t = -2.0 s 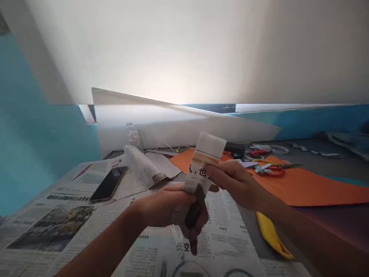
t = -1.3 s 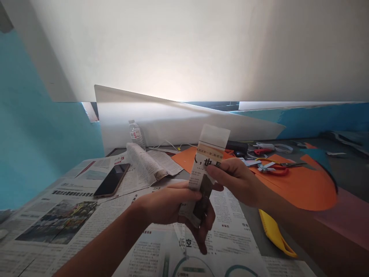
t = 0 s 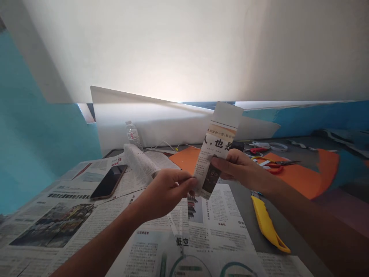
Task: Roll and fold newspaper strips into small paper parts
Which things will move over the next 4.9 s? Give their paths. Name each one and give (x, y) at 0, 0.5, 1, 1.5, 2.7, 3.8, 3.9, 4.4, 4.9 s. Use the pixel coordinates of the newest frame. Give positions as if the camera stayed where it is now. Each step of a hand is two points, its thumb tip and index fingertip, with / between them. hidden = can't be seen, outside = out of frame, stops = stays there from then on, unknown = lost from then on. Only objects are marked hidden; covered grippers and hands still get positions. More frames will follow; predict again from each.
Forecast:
folded newspaper strip: (217, 149) (206, 140) (192, 156) (171, 155) (186, 213) (190, 220) (190, 220) (186, 214) (186, 209)
left hand: (199, 181)/(199, 196) (195, 173)/(192, 190) (183, 159)/(193, 161) (181, 158)/(182, 156) (203, 193)/(214, 199) (205, 185)/(213, 216) (201, 183)/(217, 205) (195, 176)/(212, 194) (195, 174)/(212, 194)
right hand: (210, 162)/(204, 177) (201, 177)/(205, 190) (198, 174)/(213, 189) (205, 158)/(205, 167) (200, 176)/(194, 172) (197, 173)/(206, 187) (199, 171)/(206, 186) (201, 181)/(209, 185) (203, 163)/(207, 176)

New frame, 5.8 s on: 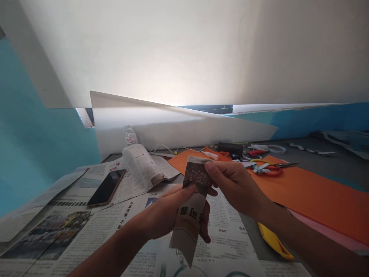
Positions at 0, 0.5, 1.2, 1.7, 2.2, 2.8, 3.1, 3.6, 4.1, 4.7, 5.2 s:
folded newspaper strip: (192, 204) (193, 193) (198, 175) (199, 168) (204, 161) (207, 155) (204, 157) (206, 157) (206, 154) (213, 155) (188, 149)
left hand: (197, 181)/(212, 198) (195, 184)/(210, 200) (197, 186)/(210, 195) (198, 187)/(209, 197) (195, 184)/(204, 197) (183, 172)/(209, 194) (184, 174)/(210, 192) (187, 176)/(209, 187) (194, 177)/(203, 188) (189, 180)/(196, 182) (190, 179)/(194, 176)
right hand: (206, 161)/(216, 190) (199, 172)/(208, 192) (210, 155)/(211, 183) (201, 170)/(205, 191) (198, 175)/(194, 188) (201, 167)/(196, 174) (201, 167)/(196, 170) (202, 168)/(199, 175) (203, 164)/(201, 170) (195, 177)/(200, 185) (192, 177)/(194, 186)

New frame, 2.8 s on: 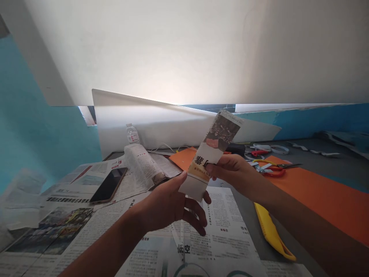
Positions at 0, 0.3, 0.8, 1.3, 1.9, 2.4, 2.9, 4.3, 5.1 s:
folded newspaper strip: (210, 154) (207, 156) (210, 156) (209, 153) (216, 154) (190, 147) (201, 153) (191, 187) (190, 249)
left hand: (185, 170)/(212, 192) (187, 172)/(213, 191) (190, 175)/(212, 186) (197, 176)/(206, 187) (191, 179)/(199, 181) (193, 178)/(196, 175) (195, 178)/(200, 181) (169, 180)/(180, 190) (209, 252)/(219, 257)
right hand: (204, 166)/(199, 173) (205, 166)/(199, 169) (205, 167)/(202, 174) (206, 163)/(203, 169) (198, 175)/(202, 183) (195, 175)/(196, 184) (198, 176)/(196, 182) (212, 187)/(212, 201) (201, 209)/(212, 230)

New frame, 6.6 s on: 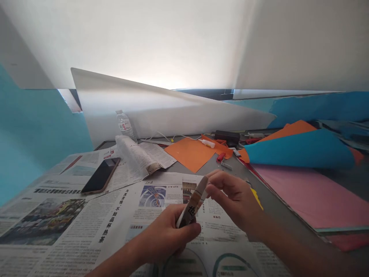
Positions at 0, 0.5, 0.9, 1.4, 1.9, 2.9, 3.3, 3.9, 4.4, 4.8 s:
folded newspaper strip: (186, 219) (187, 230) (184, 231) (184, 232) (185, 230) (189, 218) (196, 210) (200, 201) (203, 206) (201, 209)
left hand: (202, 232)/(188, 232) (210, 218)/(202, 225) (201, 208)/(201, 222) (205, 214)/(200, 224) (205, 210)/(205, 227) (199, 206)/(192, 233) (198, 209)/(205, 229) (199, 209)/(203, 222) (205, 213)/(202, 235) (196, 220)/(199, 237)
right hand: (207, 184)/(208, 192) (196, 190)/(195, 188) (194, 191)/(202, 201) (195, 194)/(208, 202) (196, 189)/(207, 205) (193, 201)/(202, 207) (203, 188)/(208, 196) (209, 183)/(220, 194) (195, 214)/(206, 221) (208, 191)/(229, 206)

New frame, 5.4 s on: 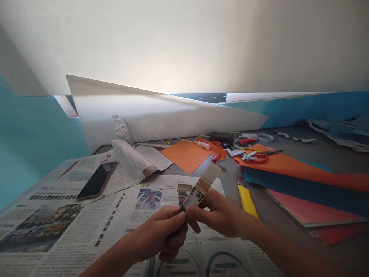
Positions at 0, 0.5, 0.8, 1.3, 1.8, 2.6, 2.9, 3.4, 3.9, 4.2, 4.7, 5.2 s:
folded newspaper strip: (189, 203) (190, 206) (189, 200) (196, 190) (195, 194) (179, 221) (181, 226) (175, 231) (171, 238) (173, 233) (174, 224) (173, 212)
left hand: (191, 213)/(193, 231) (191, 214)/(196, 235) (190, 206)/(192, 223) (187, 209)/(178, 232) (186, 214)/(173, 234) (192, 212)/(199, 228) (194, 216)/(202, 232) (181, 230)/(180, 243) (189, 240)/(191, 232) (195, 233)/(187, 236) (188, 216)/(182, 232) (182, 213)/(180, 218)
right hand: (183, 212)/(198, 232) (209, 170)/(229, 190) (196, 187)/(210, 202) (190, 198)/(196, 207) (215, 171)/(225, 188) (196, 188)/(206, 202) (189, 191)/(199, 213) (194, 221)/(190, 204) (197, 213)/(191, 216) (194, 221)/(191, 221) (196, 200)/(200, 206) (193, 210)/(194, 215)

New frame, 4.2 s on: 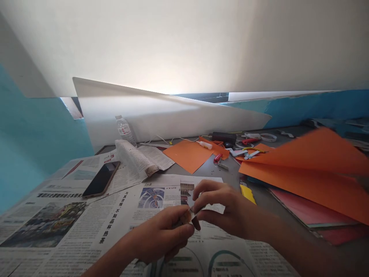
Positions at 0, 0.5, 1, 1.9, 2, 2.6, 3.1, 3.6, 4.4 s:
folded newspaper strip: (176, 229) (177, 221) (176, 210) (184, 213) (185, 213) (183, 213) (184, 210) (184, 208) (189, 201)
left hand: (198, 230)/(190, 233) (191, 213)/(185, 230) (185, 211)/(183, 216) (190, 206)/(191, 225) (192, 207)/(195, 223) (195, 201)/(197, 215) (191, 201)/(194, 216) (192, 201)/(194, 216) (188, 203)/(183, 224)
right hand: (196, 218)/(194, 218) (199, 198)/(203, 204) (196, 208)/(196, 213) (198, 185)/(203, 192) (198, 185)/(205, 191) (190, 189)/(197, 199) (193, 185)/(191, 192) (190, 189)/(191, 198) (207, 173)/(214, 187)

